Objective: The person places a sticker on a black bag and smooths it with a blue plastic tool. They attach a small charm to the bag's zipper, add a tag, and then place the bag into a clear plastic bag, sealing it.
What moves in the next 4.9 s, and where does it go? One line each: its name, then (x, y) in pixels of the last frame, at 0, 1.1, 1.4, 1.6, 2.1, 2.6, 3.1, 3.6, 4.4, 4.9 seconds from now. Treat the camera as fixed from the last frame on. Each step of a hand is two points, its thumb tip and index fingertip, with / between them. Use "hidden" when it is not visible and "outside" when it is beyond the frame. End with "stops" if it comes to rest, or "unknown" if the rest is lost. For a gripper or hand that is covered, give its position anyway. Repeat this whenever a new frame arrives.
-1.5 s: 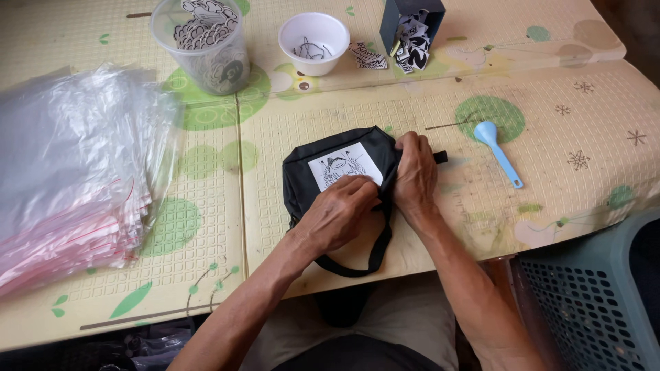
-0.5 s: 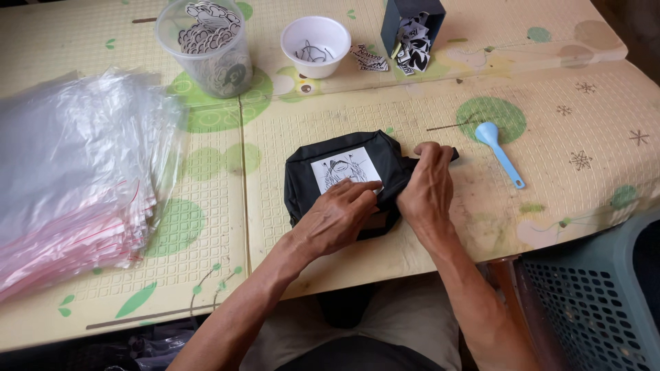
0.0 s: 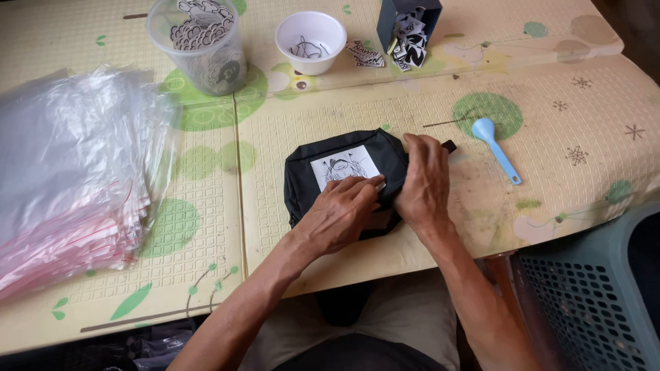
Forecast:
left hand: (377, 204)/(372, 202) (377, 201)/(373, 198) (374, 201)/(370, 199) (383, 189)/(386, 182) (382, 186)/(386, 178) (372, 185)/(385, 176) (371, 185)/(385, 177) (371, 185)/(384, 176) (388, 204)/(386, 193) (378, 201)/(380, 193)
right hand: (395, 171)/(403, 136) (402, 181)/(402, 181) (409, 180)/(413, 178) (406, 183)/(405, 180) (399, 202)/(410, 194) (356, 226)/(368, 224) (348, 226)/(363, 221) (360, 220)/(365, 225) (407, 187)/(407, 180) (399, 186)/(410, 171)

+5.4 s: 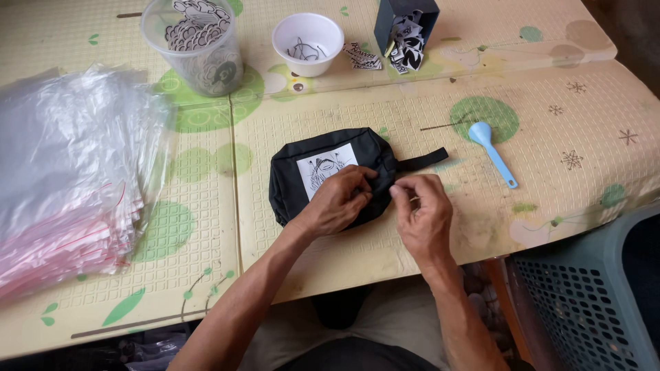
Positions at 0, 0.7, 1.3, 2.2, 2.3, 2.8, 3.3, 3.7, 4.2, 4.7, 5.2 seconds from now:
left hand: (368, 198)/(369, 195) (368, 197)/(374, 187) (370, 205)/(384, 189) (361, 213)/(360, 204) (364, 211)/(360, 204) (363, 202)/(360, 197) (365, 208)/(362, 207) (354, 210)/(359, 203) (332, 181)/(332, 177) (259, 113)/(269, 128) (255, 111)/(272, 129)
right hand: (396, 187)/(399, 185) (383, 201)/(382, 201) (394, 199)/(395, 203) (377, 209)/(377, 211) (377, 208)/(377, 211) (377, 205)/(385, 200) (383, 197)/(385, 200) (392, 202)/(392, 198) (379, 161)/(378, 160) (305, 19)/(305, 17) (300, 48)/(293, 43)

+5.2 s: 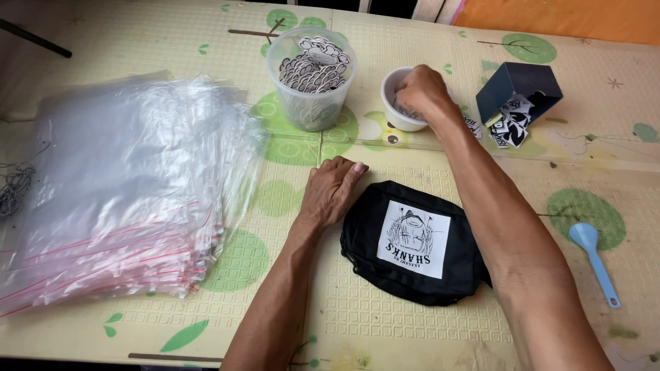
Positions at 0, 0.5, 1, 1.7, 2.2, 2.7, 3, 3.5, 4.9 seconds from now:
thin black tag string: hidden (456, 169) (448, 287) (461, 303) (465, 331) (458, 346) (455, 353) (459, 350) (462, 315)
left hand: (358, 166)/(363, 181) (367, 161)/(365, 153) (445, 278)/(453, 262) (464, 308)/(452, 289) (462, 322)/(455, 307) (457, 347)/(446, 321) (453, 352)/(443, 326) (458, 352)/(443, 331) (447, 315)/(450, 306)
right hand: (405, 102)/(397, 95) (479, 171)/(464, 163) (452, 279)/(469, 265) (483, 311)/(460, 303) (460, 339)/(469, 319) (462, 356)/(462, 355) (457, 357)/(456, 355) (464, 361)/(469, 355) (471, 317)/(472, 320)

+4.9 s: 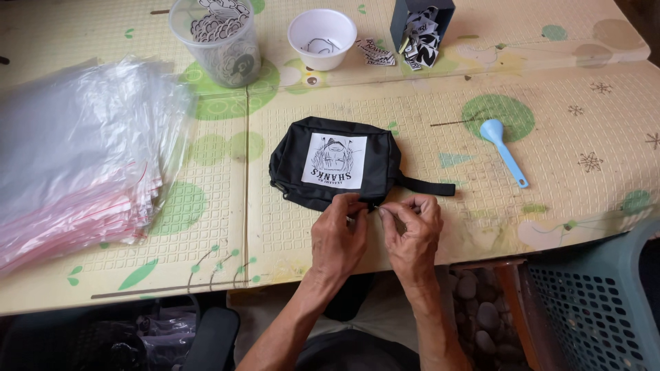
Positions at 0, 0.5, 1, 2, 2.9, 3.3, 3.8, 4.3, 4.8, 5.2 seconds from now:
black zip pouch with white label: (335, 164) (335, 164) (335, 164) (335, 161) (334, 161) (335, 160) (333, 161) (333, 160) (323, 157) (323, 157)
thin black tag string: (375, 208) (372, 206) (370, 203) (366, 194) (365, 194) (369, 197) hidden hidden hidden hidden
left hand: (363, 210)/(360, 200) (364, 210)/(359, 196) (367, 206)/(358, 192) (360, 194)/(360, 185) (364, 195)/(358, 183) (364, 195)/(361, 186) (363, 194)/(360, 186) (355, 187)/(354, 180) (351, 180)/(358, 176) (348, 185)/(354, 179)
right hand: (384, 208)/(384, 210) (378, 207)/(379, 209) (376, 205)/(372, 206) (368, 199)/(368, 196) (369, 197)/(367, 196) (374, 200)/(372, 200) (367, 200)/(362, 195) (365, 189)/(364, 192) (357, 182)/(361, 190) (352, 179)/(356, 183)

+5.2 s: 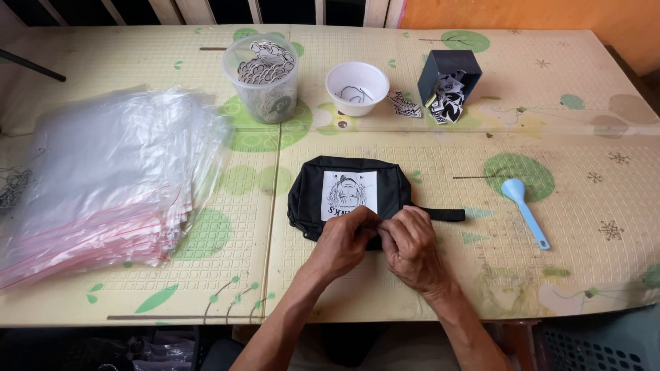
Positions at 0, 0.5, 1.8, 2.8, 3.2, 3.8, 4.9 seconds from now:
black-and-white die-cut tag: hidden hidden hidden hidden (260, 42) (364, 186) (377, 215)
left hand: (372, 231)/(379, 225) (377, 225)/(384, 219) (378, 230)/(387, 223) (264, 60)/(257, 39) (254, 34)/(248, 41) (359, 197)/(377, 181) (378, 216)/(381, 211)
right hand: (378, 226)/(382, 230) (384, 226)/(384, 229) (388, 226)/(389, 232) (384, 227)/(386, 230) (384, 226)/(386, 230) (386, 226)/(387, 228) (394, 219)/(395, 221)

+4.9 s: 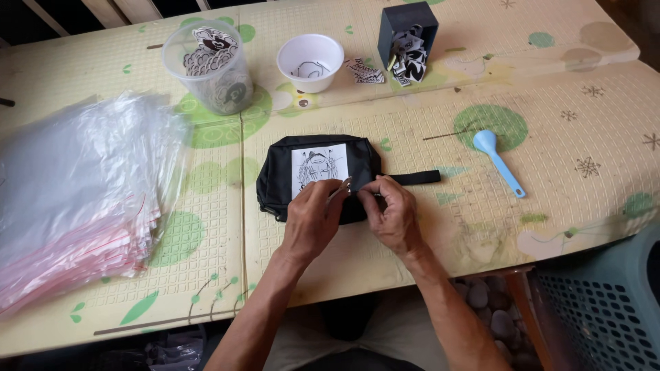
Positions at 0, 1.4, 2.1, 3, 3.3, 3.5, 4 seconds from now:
black-and-white die-cut tag: (339, 191) (346, 205) (348, 207) (351, 214) (346, 205) (342, 203) (346, 198)
left hand: (341, 191)/(343, 186) (356, 210)/(353, 199) (347, 193)/(347, 175) (355, 199)/(353, 197) (363, 214)/(351, 187) (351, 220)/(348, 189) (358, 213)/(359, 195)

